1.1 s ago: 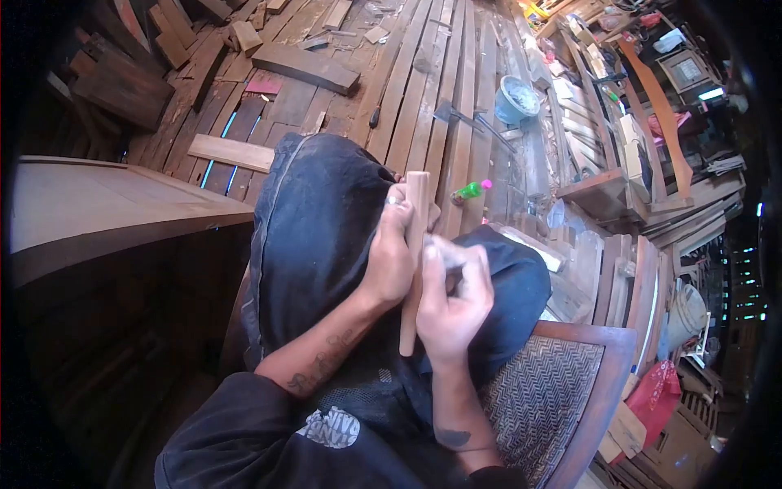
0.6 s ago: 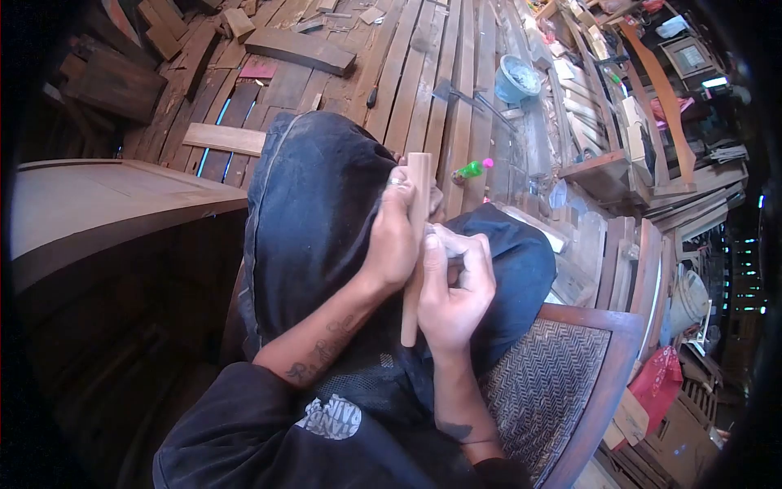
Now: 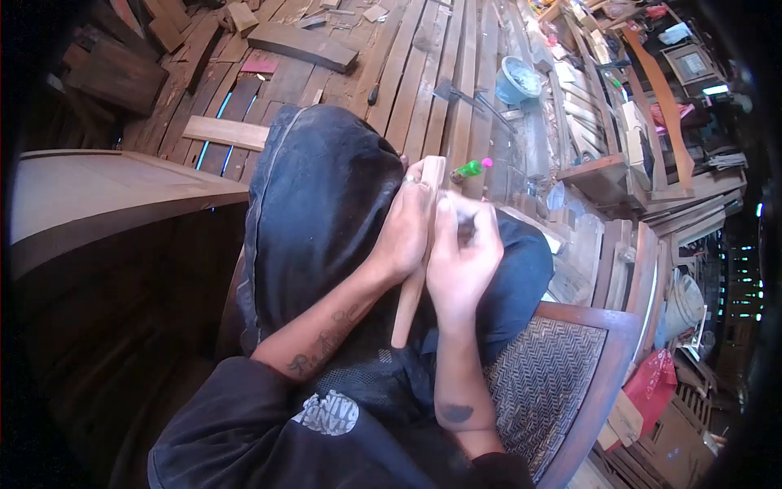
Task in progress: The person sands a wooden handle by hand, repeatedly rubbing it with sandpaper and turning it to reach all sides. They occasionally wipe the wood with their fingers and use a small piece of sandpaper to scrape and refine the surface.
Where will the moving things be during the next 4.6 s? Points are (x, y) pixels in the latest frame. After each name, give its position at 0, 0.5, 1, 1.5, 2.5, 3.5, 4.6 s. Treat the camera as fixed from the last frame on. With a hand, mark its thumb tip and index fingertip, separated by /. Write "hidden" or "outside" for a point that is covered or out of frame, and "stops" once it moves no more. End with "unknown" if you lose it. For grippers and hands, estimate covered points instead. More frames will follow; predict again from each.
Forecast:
tapered wooden handle: (423, 253) (423, 257) (421, 261) (412, 256) (423, 273) (390, 219) (377, 230)
small folded sandpaper piece: (463, 227) (469, 214) (465, 211) (449, 246) (462, 249) (422, 278) (440, 246)
left hand: (416, 178)/(441, 161) (427, 171)/(446, 156) (414, 175)/(435, 164) (405, 164)/(425, 159) (421, 160)/(459, 167) (323, 120)/(379, 112) (345, 201)/(353, 205)
right hand: (446, 203)/(447, 203) (449, 188)/(451, 188) (441, 184)/(444, 182) (428, 222)/(428, 221) (444, 223)/(448, 220) (411, 282)/(422, 262) (433, 243)/(442, 237)

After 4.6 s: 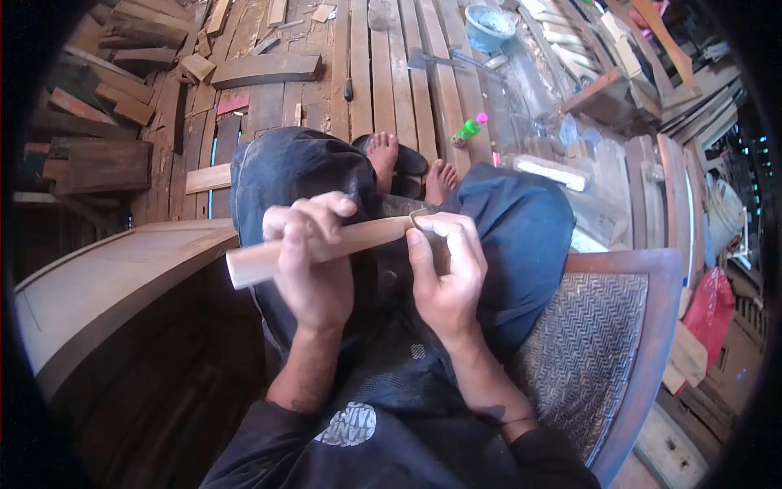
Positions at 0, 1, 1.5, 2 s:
tapered wooden handle: (342, 241) (368, 274) (389, 271) (377, 276)
small folded sandpaper piece: (425, 232) (427, 259) (362, 289) (434, 256)
left hand: (287, 230)/(304, 228) (222, 339)/(283, 332) (226, 364)/(299, 348) (223, 344)/(290, 334)
right hand: (416, 232)/(424, 222) (416, 260)/(412, 240) (380, 318)/(367, 296) (423, 257)/(421, 242)

